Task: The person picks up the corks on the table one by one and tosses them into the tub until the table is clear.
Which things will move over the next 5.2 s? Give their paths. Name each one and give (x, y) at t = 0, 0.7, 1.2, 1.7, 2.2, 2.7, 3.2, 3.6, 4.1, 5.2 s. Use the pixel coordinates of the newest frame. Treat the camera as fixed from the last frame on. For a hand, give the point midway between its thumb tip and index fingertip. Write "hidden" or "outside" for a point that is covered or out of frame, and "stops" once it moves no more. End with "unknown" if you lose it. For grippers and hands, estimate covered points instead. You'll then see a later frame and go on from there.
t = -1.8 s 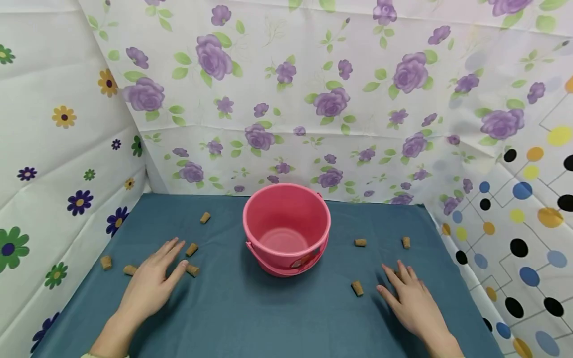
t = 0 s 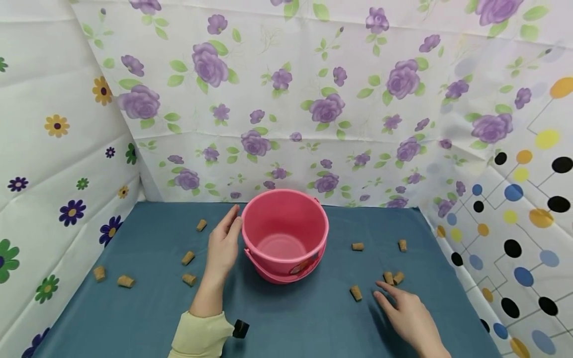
small brown cork: (356, 293) (356, 293) (356, 293) (356, 293) (356, 293) (356, 293) (356, 293) (354, 291) (354, 291) (364, 263)
right hand: (369, 286) (364, 286) (361, 286) (355, 288) (351, 293) (351, 288) (350, 292) (350, 294) (350, 296) (358, 265)

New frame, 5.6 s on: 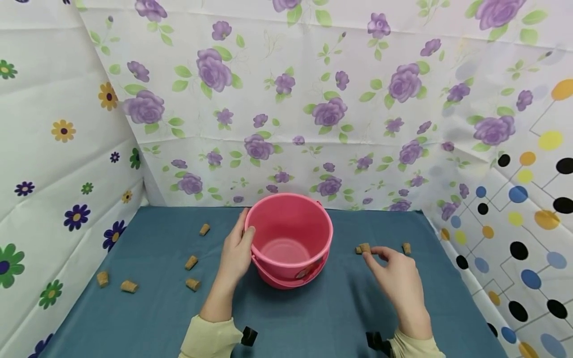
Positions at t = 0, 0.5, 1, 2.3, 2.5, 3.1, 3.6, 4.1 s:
small brown cork: (365, 248) (348, 228) (322, 219) (295, 230) (295, 230) (291, 231) (286, 256) hidden
right hand: (360, 250) (344, 230) (317, 223) (292, 232) stops

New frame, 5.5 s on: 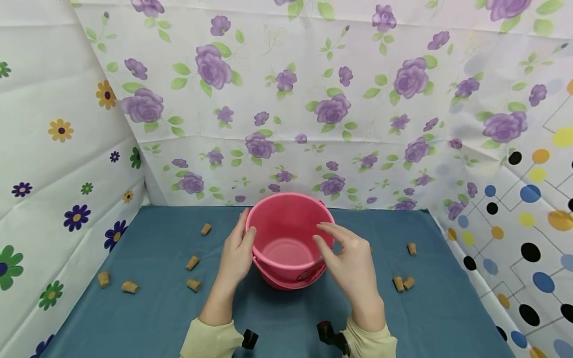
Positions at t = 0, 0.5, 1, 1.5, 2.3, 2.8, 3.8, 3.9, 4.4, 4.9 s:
small brown cork: (398, 283) (398, 283) (398, 283) (398, 283) (398, 283) (397, 282) (389, 272) (389, 268) (392, 264) (397, 261)
right hand: (310, 231) (354, 234) (402, 247) (407, 255) (396, 276) (390, 282) (383, 272) (383, 268) (386, 263) (390, 260)

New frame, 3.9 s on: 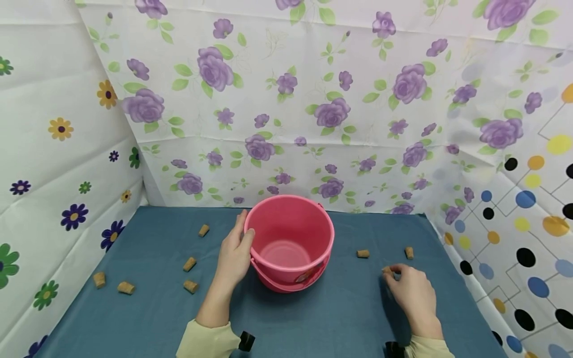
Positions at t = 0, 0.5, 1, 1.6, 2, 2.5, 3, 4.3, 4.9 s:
small brown cork: (387, 271) (390, 267) (395, 263) (402, 257) (389, 243) (346, 224) (319, 226) (306, 231) (303, 234)
right hand: (380, 271) (383, 266) (388, 263) (395, 255) (382, 243) (340, 224) (314, 227) (302, 233) (298, 235)

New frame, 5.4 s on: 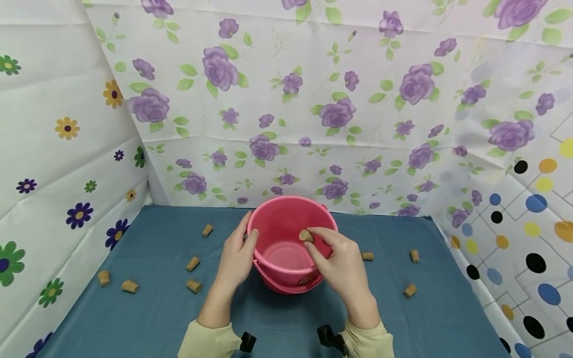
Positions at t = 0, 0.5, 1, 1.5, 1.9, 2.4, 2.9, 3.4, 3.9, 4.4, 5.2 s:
right hand: (301, 237) (302, 236) (303, 236) (304, 236) (307, 237) (324, 240) (343, 243) (364, 249) (392, 257) (402, 268) (411, 276)

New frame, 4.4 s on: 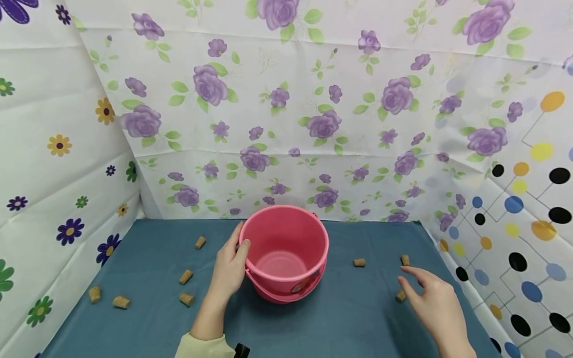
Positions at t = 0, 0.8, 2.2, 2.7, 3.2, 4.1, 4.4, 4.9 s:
small brown cork: (401, 295) (401, 295) (401, 295) (400, 295) (400, 295) (398, 291) (394, 289) (390, 290)
right hand: (392, 272) (401, 279) (395, 297) (394, 304) (396, 300) (393, 294) (391, 293) (386, 298)

